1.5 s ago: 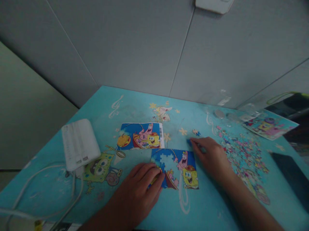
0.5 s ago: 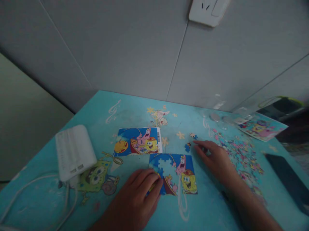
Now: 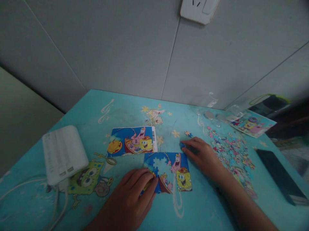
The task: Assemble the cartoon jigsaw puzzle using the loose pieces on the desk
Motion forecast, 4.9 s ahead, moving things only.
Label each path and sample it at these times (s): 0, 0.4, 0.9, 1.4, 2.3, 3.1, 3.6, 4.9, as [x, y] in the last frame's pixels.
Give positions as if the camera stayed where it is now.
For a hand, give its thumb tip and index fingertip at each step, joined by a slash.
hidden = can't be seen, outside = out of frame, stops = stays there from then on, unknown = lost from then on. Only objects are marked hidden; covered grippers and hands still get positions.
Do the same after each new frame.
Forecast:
blue jigsaw piece: [182, 146] [183, 147] [159, 162] [155, 162] [154, 162] hidden hidden hidden
right hand: [184, 149]/[180, 143] [187, 147]/[184, 145] [164, 162]/[161, 160] [160, 162]/[156, 160] [159, 164]/[154, 162] [161, 176]/[155, 169] [207, 141]/[204, 138] [198, 147]/[196, 144]

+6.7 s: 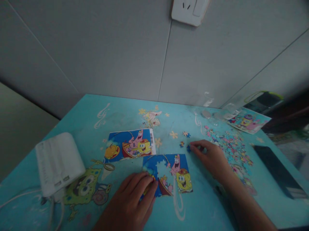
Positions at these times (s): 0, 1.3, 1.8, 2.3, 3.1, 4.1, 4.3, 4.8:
blue jigsaw piece: hidden hidden [178, 151] [177, 152] [164, 164] stops
right hand: [193, 146]/[190, 144] [195, 140]/[192, 139] [182, 149]/[178, 150] [181, 153]/[177, 148] [168, 163]/[164, 157] [168, 161]/[162, 159] [169, 160]/[161, 158] [168, 165]/[163, 162]

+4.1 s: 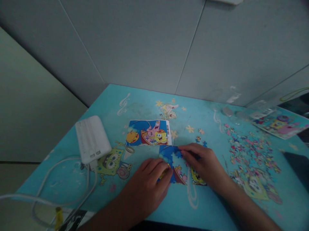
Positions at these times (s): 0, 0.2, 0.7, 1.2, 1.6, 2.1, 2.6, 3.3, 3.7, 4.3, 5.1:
blue jigsaw piece: [179, 154] [180, 152] [180, 154] [185, 154] [184, 154] [176, 156] [177, 156] [176, 158] [175, 158] hidden hidden
right hand: [183, 153]/[177, 150] [185, 152]/[177, 149] [183, 157]/[178, 153] [189, 153]/[181, 150] [188, 151]/[183, 152] [180, 156]/[176, 155] [181, 156]/[175, 156] [179, 162]/[178, 156] [178, 161]/[177, 157] [178, 162]/[174, 158] [223, 137]/[221, 139]

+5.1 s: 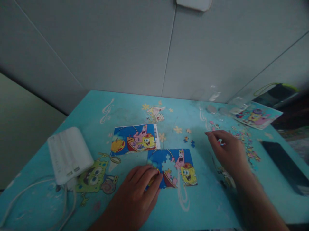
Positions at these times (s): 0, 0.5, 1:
right hand: [208, 135]/[207, 136] [203, 138]/[202, 140] [200, 141]/[197, 139]

